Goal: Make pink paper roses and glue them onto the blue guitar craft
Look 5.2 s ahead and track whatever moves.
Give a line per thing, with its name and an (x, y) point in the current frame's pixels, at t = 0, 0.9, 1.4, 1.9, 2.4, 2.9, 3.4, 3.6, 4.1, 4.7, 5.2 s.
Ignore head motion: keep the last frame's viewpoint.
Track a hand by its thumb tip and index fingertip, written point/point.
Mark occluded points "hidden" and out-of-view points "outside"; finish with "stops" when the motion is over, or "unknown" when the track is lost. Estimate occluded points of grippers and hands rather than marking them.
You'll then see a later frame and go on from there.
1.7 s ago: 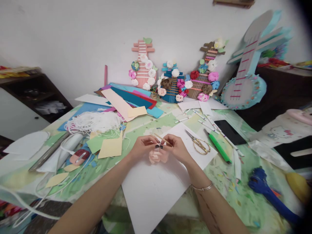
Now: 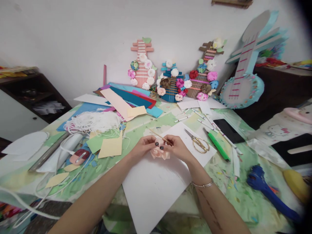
right hand: (161, 147)/(164, 146) (163, 144)/(167, 145) (162, 145)/(164, 147) (163, 141)/(160, 139) (164, 141)/(155, 138) (163, 140)/(159, 137) (162, 141)/(160, 141) (163, 140)/(163, 140) (162, 142)/(164, 145) (161, 142)/(166, 144) (163, 141)/(167, 142)

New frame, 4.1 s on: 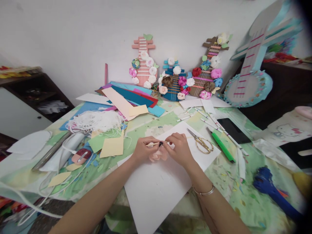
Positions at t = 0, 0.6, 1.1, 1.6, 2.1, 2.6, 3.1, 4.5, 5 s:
pink paper rose: (158, 153) (161, 154) (161, 150) (160, 150) (161, 150) (161, 149) (161, 148) (162, 144) (162, 144)
right hand: (164, 142)/(166, 145) (163, 142)/(168, 144) (166, 141)/(170, 142) (166, 141)/(170, 143) (166, 141)/(169, 144) (165, 141)/(170, 143) (164, 141)/(169, 143) (165, 140)/(172, 142) (164, 142)/(169, 144)

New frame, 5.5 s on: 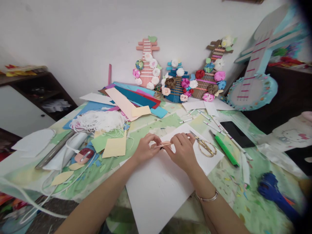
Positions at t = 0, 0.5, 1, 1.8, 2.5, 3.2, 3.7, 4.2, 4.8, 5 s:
pink paper rose: (164, 146) (161, 140) (162, 142) (166, 146) (167, 145) (167, 145) (166, 145) (165, 145) (167, 151) (167, 151)
thin wooden stick: (164, 144) (160, 121) (159, 122) (167, 129) (159, 127) (160, 130) (155, 128) (152, 128) (175, 136) (175, 136)
left hand: (161, 146)/(160, 144) (157, 142)/(155, 137) (158, 144)/(157, 139) (163, 148)/(163, 144) (162, 147)/(161, 143) (163, 147)/(161, 145) (162, 147)/(160, 144) (161, 145)/(159, 144) (165, 150)/(162, 148) (165, 151)/(161, 148)
right hand: (167, 144)/(172, 145) (168, 141)/(169, 132) (165, 144)/(164, 138) (168, 143)/(167, 143) (172, 139)/(172, 142) (170, 144)/(167, 142) (173, 144)/(169, 141) (171, 145)/(169, 141) (169, 144)/(166, 141) (170, 143)/(166, 143)

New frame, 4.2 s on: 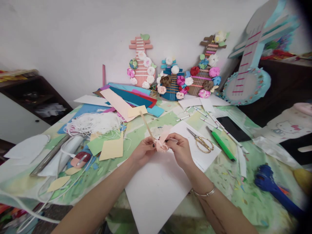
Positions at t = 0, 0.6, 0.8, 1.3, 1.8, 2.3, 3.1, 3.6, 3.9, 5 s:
pink paper rose: (162, 144) (163, 150) (163, 150) (164, 150) (164, 151) (166, 150) (163, 149) (162, 156) (162, 154) (164, 154)
thin wooden stick: (148, 127) (171, 134) (171, 135) (171, 134) (174, 133) (177, 133) (168, 133) (165, 137) stops
left hand: (158, 145)/(156, 143) (161, 149)/(159, 147) (162, 150)/(158, 147) (162, 152)/(157, 147) (163, 152)/(157, 147) (163, 150)/(159, 147) (161, 146)/(157, 144) (163, 148)/(158, 145) stops

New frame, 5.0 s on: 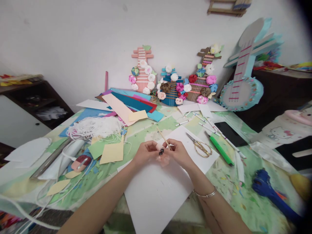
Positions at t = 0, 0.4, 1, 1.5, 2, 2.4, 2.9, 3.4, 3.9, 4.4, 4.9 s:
left hand: (163, 153)/(160, 150) (162, 151)/(157, 148) (161, 148)/(158, 145) (161, 149)/(157, 146) (162, 152)/(159, 151) (161, 151)/(158, 151) (159, 146)/(157, 146) (156, 149)/(156, 150) (158, 149)/(153, 144) (161, 153)/(159, 151) (161, 148)/(158, 149)

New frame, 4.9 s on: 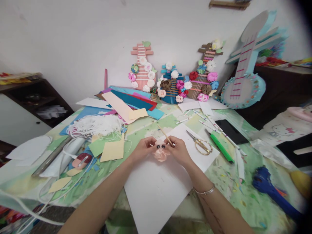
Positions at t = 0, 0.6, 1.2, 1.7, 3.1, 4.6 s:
pink paper rose: (161, 152) (160, 153) (158, 155) (156, 155) (157, 157) (158, 158)
thin wooden stick: (167, 137) (167, 138) (182, 133) (184, 135) (159, 144) (158, 145)
right hand: (164, 145)/(165, 146) (164, 148)/(165, 146) (179, 132)/(175, 132) (183, 132)/(179, 132) (174, 148)/(157, 144) (170, 146)/(163, 146)

